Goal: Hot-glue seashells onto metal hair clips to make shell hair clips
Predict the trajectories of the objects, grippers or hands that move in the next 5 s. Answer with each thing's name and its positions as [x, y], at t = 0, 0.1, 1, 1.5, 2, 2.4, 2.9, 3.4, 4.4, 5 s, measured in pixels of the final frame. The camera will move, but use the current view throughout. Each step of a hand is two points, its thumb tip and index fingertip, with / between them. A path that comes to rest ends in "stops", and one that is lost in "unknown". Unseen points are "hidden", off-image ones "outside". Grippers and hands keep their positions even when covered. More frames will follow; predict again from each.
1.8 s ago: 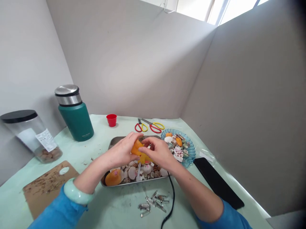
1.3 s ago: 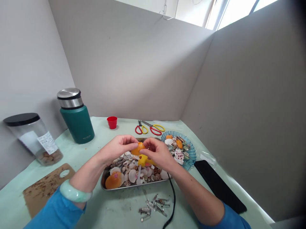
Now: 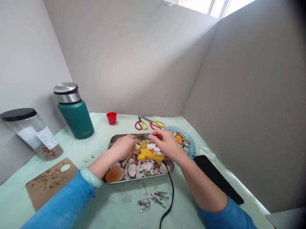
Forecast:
large red-speckled scallop shell: hidden [138, 148] [140, 146] [139, 149] [128, 159] hidden hidden hidden hidden hidden
left hand: [132, 147]/[140, 145] [134, 148]/[139, 148] [138, 139]/[138, 142] [139, 142]/[139, 144] [128, 153]/[130, 153] [130, 173]/[135, 165] [131, 171]/[134, 170] [135, 153]/[136, 145] [143, 153]/[138, 155] [139, 150]/[136, 151]
right hand: [151, 137]/[151, 140] [152, 136]/[153, 140] [152, 138]/[151, 140] [144, 147]/[145, 150] [150, 143]/[149, 147] [149, 148]/[149, 151] [149, 146]/[150, 150] [144, 153]/[140, 151] [139, 153]/[142, 157] [144, 151]/[143, 152]

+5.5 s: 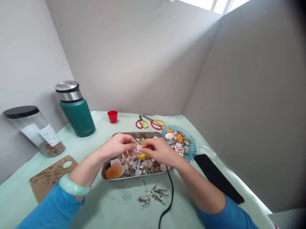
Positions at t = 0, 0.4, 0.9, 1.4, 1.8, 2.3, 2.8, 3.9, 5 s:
small pink-and-white shell: [138, 150] [138, 152] [138, 152] [138, 150] [138, 146] [141, 139] stops
left hand: [140, 145]/[137, 148] [142, 148]/[138, 150] [141, 149]/[139, 151] [142, 145]/[138, 149] [138, 143]/[138, 146] [138, 140]/[138, 144] stops
right hand: [142, 150]/[144, 153] [142, 152]/[144, 155] [142, 152]/[144, 155] [140, 152]/[143, 155] [143, 147]/[143, 150] [146, 142]/[143, 141] [144, 143]/[144, 145] stops

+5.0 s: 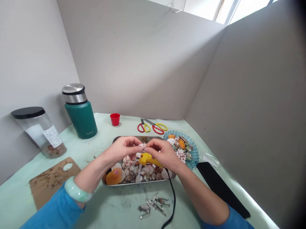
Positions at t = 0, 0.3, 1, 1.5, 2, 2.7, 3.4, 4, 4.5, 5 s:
small pink-and-white shell: [143, 146] [143, 147] [143, 153] [142, 155] [145, 141] [145, 141] [145, 141] [145, 144] [144, 142] [147, 143]
left hand: [144, 148]/[143, 149] [145, 147]/[143, 148] [146, 152]/[145, 151] [144, 152]/[141, 154] [142, 143]/[142, 144] [139, 147]/[144, 148] [138, 148]/[145, 149] [138, 148]/[143, 150] [137, 147]/[142, 148] [139, 150]/[146, 150]
right hand: [145, 149]/[147, 151] [146, 148]/[148, 151] [145, 153]/[147, 155] [144, 155]/[146, 158] [151, 145]/[146, 143] [147, 147]/[146, 146] [149, 146]/[148, 148] [150, 149]/[150, 150] [149, 145]/[147, 145] [150, 149]/[150, 151]

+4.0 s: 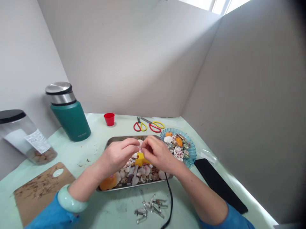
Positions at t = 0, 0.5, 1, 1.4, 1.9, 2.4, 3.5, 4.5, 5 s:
small pink-and-white shell: [140, 144] [138, 143] [141, 144] [138, 146] [132, 139] [131, 144] [133, 149] [133, 157] hidden
left hand: [132, 150]/[138, 152] [131, 148]/[136, 149] [133, 152]/[140, 151] [129, 150]/[135, 150] [124, 143]/[129, 142] [131, 143]/[131, 141] [135, 147]/[132, 149] [135, 153]/[133, 156] [127, 160]/[131, 161]
right hand: [145, 149]/[145, 151] [144, 146]/[142, 146] [145, 150]/[145, 152] [143, 152]/[143, 155] [147, 146]/[148, 149] [140, 149]/[139, 148] [143, 145]/[141, 142] [137, 157]/[137, 160] [144, 152]/[146, 154]

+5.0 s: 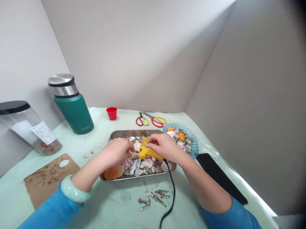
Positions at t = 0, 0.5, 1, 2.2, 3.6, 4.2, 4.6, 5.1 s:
left hand: [130, 152]/[134, 154] [132, 152]/[136, 153] [132, 154]/[134, 154] [137, 141]/[139, 136] [136, 138]/[136, 137] [143, 139]/[142, 146] [145, 143]/[141, 141] [143, 143]/[142, 144]
right hand: [147, 146]/[149, 148] [156, 156]/[156, 151] [158, 155]/[155, 153] [150, 159]/[151, 152] [156, 158]/[155, 154] [144, 142]/[144, 144] [146, 142]/[143, 144] [145, 142]/[146, 147]

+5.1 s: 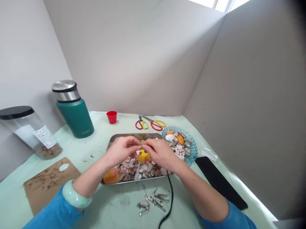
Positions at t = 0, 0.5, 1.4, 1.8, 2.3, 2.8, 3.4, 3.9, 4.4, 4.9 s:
yellow hot glue gun: [145, 156] [146, 149] [149, 132] [153, 143] [147, 157] stops
cream-white scallop shell: hidden hidden hidden hidden [137, 152] [137, 152] [137, 154] [137, 150] [136, 145] [143, 143]
left hand: [142, 146]/[141, 148] [133, 150]/[134, 153] [136, 146]/[134, 151] [132, 153]/[138, 154] [131, 152]/[133, 153] [133, 156]/[135, 154] [132, 152]/[135, 154] unknown
right hand: [144, 145]/[145, 150] [152, 153]/[155, 151] [152, 139]/[149, 141] [156, 149]/[161, 149] [154, 162]/[154, 155] [155, 163]/[154, 155] [156, 163]/[154, 156] [156, 163]/[155, 157] [154, 164]/[156, 157] [148, 143]/[149, 146]

